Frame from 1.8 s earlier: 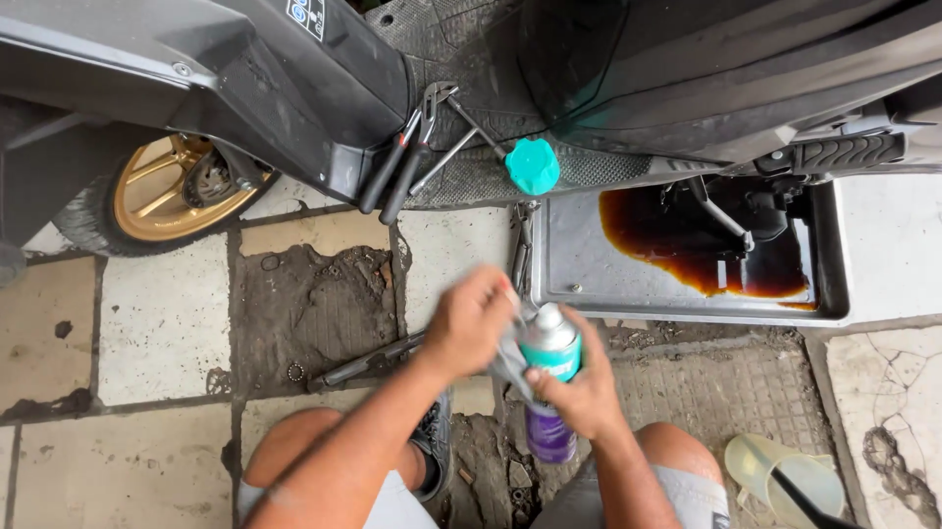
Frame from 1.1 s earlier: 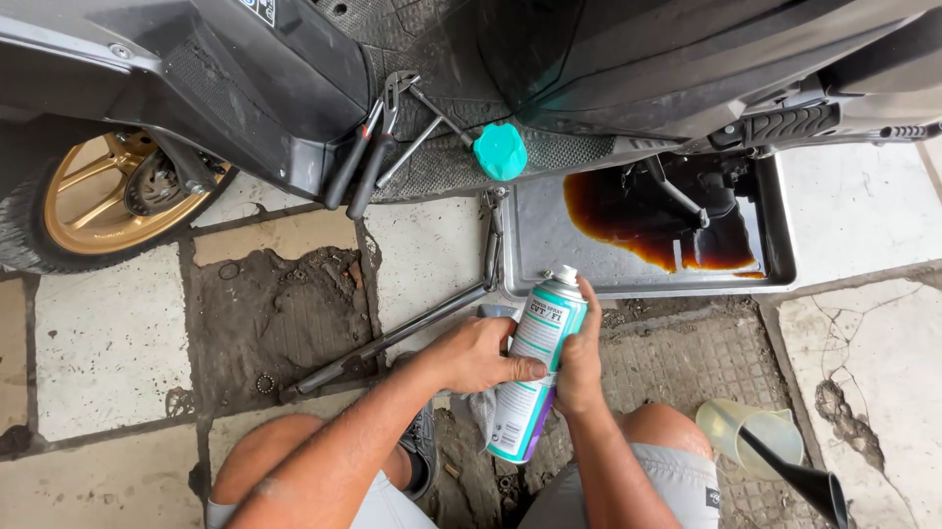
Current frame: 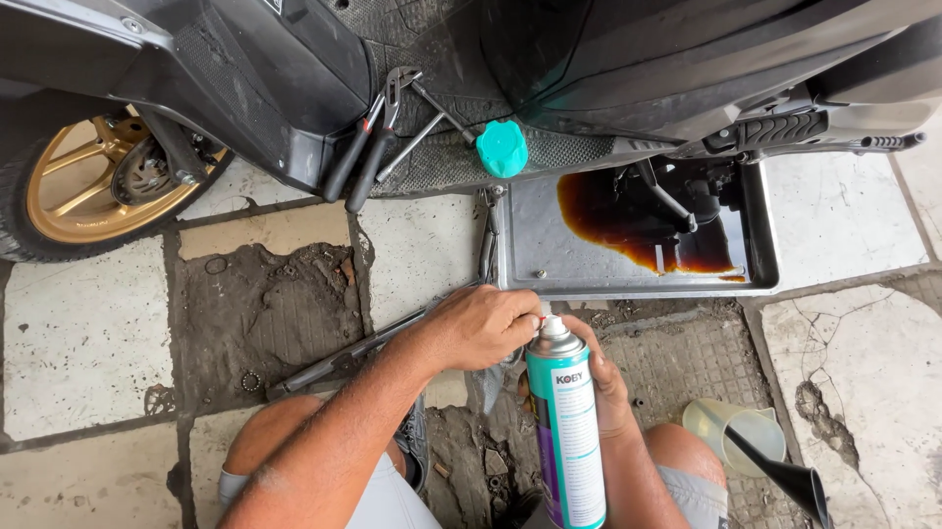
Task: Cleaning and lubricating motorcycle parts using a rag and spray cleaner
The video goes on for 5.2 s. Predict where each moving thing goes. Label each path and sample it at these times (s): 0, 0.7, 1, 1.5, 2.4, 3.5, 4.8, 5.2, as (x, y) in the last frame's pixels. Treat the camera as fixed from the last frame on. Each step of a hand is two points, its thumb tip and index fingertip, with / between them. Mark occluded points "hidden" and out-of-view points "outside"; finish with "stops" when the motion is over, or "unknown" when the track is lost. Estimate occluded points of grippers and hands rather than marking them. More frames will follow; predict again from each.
teal and purple spray can: (567, 426) (555, 418) (549, 415) (571, 379) (606, 503) (432, 379) (400, 393) (397, 397)
grey rag: (493, 379) (467, 378) (464, 378) (435, 245) (399, 131) stops
small silver drain bolt: (539, 273) (539, 273) (539, 273) (539, 273) (538, 277) (321, 292) (311, 312) (315, 314)
left hand: (530, 320)/(517, 328) (517, 322)/(499, 331) (506, 325)/(491, 332) (429, 189)/(416, 186) (526, 293)/(530, 277) (320, 304)/(324, 298) (312, 321)/(310, 309) (313, 318)/(312, 307)
right hand: (594, 363)/(557, 323) (567, 363)/(544, 325) (553, 360)/(530, 329) (631, 308)/(600, 285) (691, 506)/(618, 486) (411, 393)/(406, 333) (370, 397)/(365, 341) (368, 402)/(362, 346)

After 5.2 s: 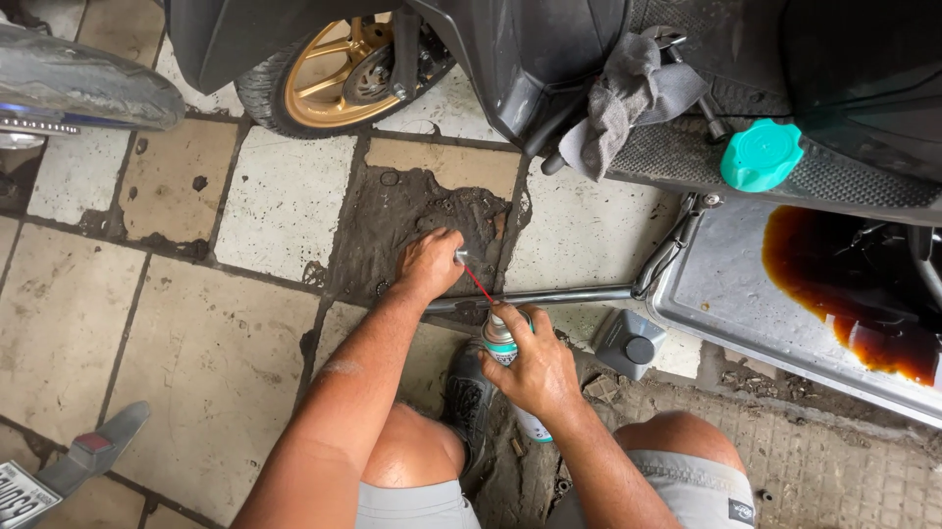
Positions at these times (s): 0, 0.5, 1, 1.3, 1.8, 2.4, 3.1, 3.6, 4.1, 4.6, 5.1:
teal and purple spray can: (512, 367) (516, 366) (522, 365) (524, 364) (529, 368) (532, 365) (538, 364) (541, 366) (550, 364) stops
small silver drain bolt: (461, 256) (471, 250) (473, 249) (474, 250) (476, 249) (485, 250) (486, 239) (484, 242) (498, 238) stops
left hand: (456, 258)/(458, 248) (465, 256)/(471, 245) (471, 259)/(474, 244) (476, 257)/(475, 242) (478, 258)/(481, 241) (480, 259)/(485, 246) (485, 248)/(491, 231) (484, 252)/(490, 234) (497, 248)/(503, 230) (495, 249)/(503, 230) (491, 254)/(501, 237)
right hand: (483, 358)/(497, 306) (489, 355)/(503, 305) (495, 353)/(513, 301) (497, 352)/(515, 298) (503, 357)/(519, 302) (506, 352)/(525, 299) (511, 350)/(535, 297) (510, 350)/(532, 299) (521, 346)/(545, 294) stops

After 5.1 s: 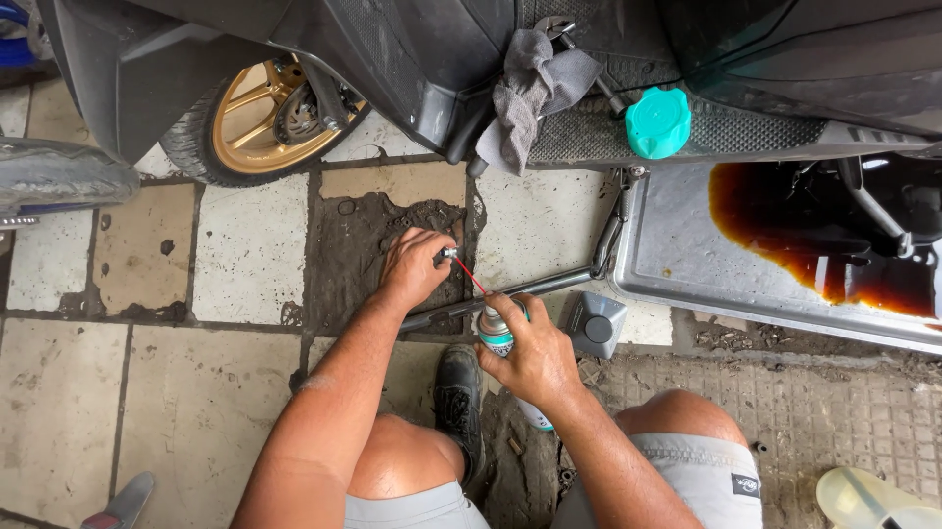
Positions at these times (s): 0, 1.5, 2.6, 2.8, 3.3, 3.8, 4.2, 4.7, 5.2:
grey rag: (531, 96) (531, 96) (547, 288) (554, 304) (577, 300) (597, 324) (651, 318) (651, 326) (641, 313)
small silver drain bolt: (447, 253) (399, 206) hidden hidden hidden hidden (640, 295) (640, 305) (621, 311)
left hand: (447, 263)/(453, 246) (407, 215)/(402, 199) (546, 268)/(562, 259) (554, 286)/(574, 265) (560, 265)/(569, 262) (602, 294)/(606, 271) (615, 288)/(626, 274) (641, 318)/(643, 295) (626, 321)/(639, 299)
right hand: (480, 349)/(491, 296) (501, 390)/(505, 327) (559, 264)/(552, 260) (573, 265)/(572, 273) (607, 270)/(616, 276) (624, 295)/(623, 297) (668, 299)/(655, 290) (648, 298)/(648, 294) (648, 288)/(648, 283)

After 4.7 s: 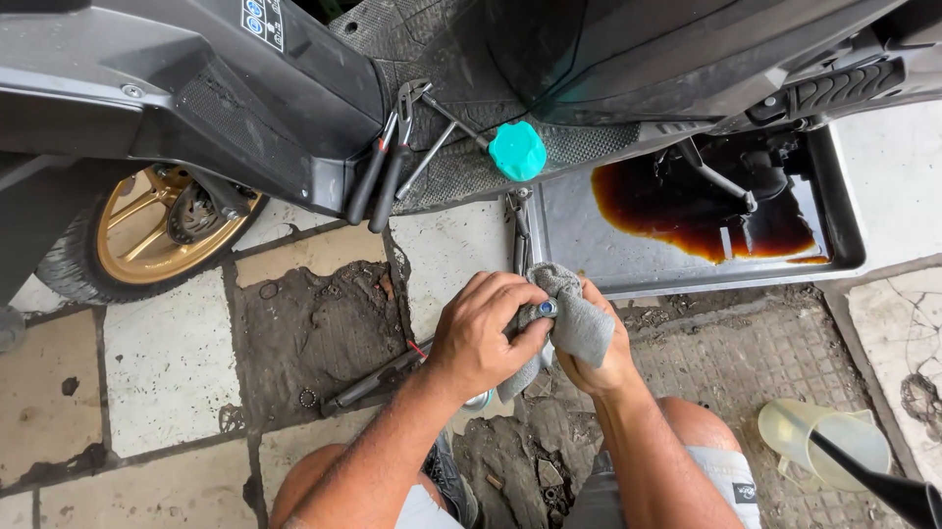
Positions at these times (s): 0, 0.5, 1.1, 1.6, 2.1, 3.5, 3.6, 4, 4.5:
grey rag: (571, 323) (560, 314) (552, 331) (559, 326) (571, 319) (570, 343) (564, 350) (543, 356) (561, 345)
small silver drain bolt: (545, 307) (531, 316) hidden hidden (524, 299) (526, 311) stops
left hand: (549, 319)/(544, 298) (538, 325)/(542, 302) (536, 323)/(540, 303) (543, 320)/(540, 304) (530, 308)/(529, 283) (544, 328)/(533, 303) (542, 327)/(528, 304) (524, 306)/(535, 304) (526, 314)/(519, 300)
right hand: (560, 299)/(559, 296) (559, 290)/(558, 286) (556, 298)/(556, 300) (562, 299)/(562, 306) (545, 298)/(539, 305) (563, 310)/(547, 297) (547, 324)/(538, 303) (547, 307)/(539, 322) (548, 308)/(539, 293)

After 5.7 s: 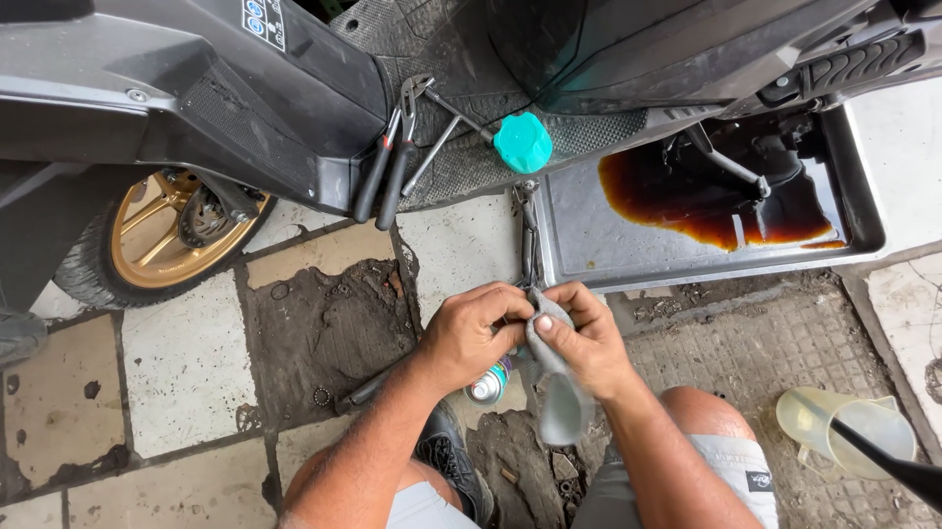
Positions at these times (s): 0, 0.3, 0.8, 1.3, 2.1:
grey rag: (556, 367) (566, 364) (571, 375) (529, 362) (465, 271)
small silver drain bolt: hidden hidden (531, 305) (510, 299) (530, 287)
left hand: (536, 324)/(533, 315) (539, 331)/(534, 324) (531, 314)/(527, 300) (505, 305)/(502, 295) (441, 257)/(448, 275)
right hand: (536, 319)/(537, 301) (548, 301)/(548, 313) (558, 313)/(530, 311) (525, 303)/(514, 305) (532, 296)/(528, 293)

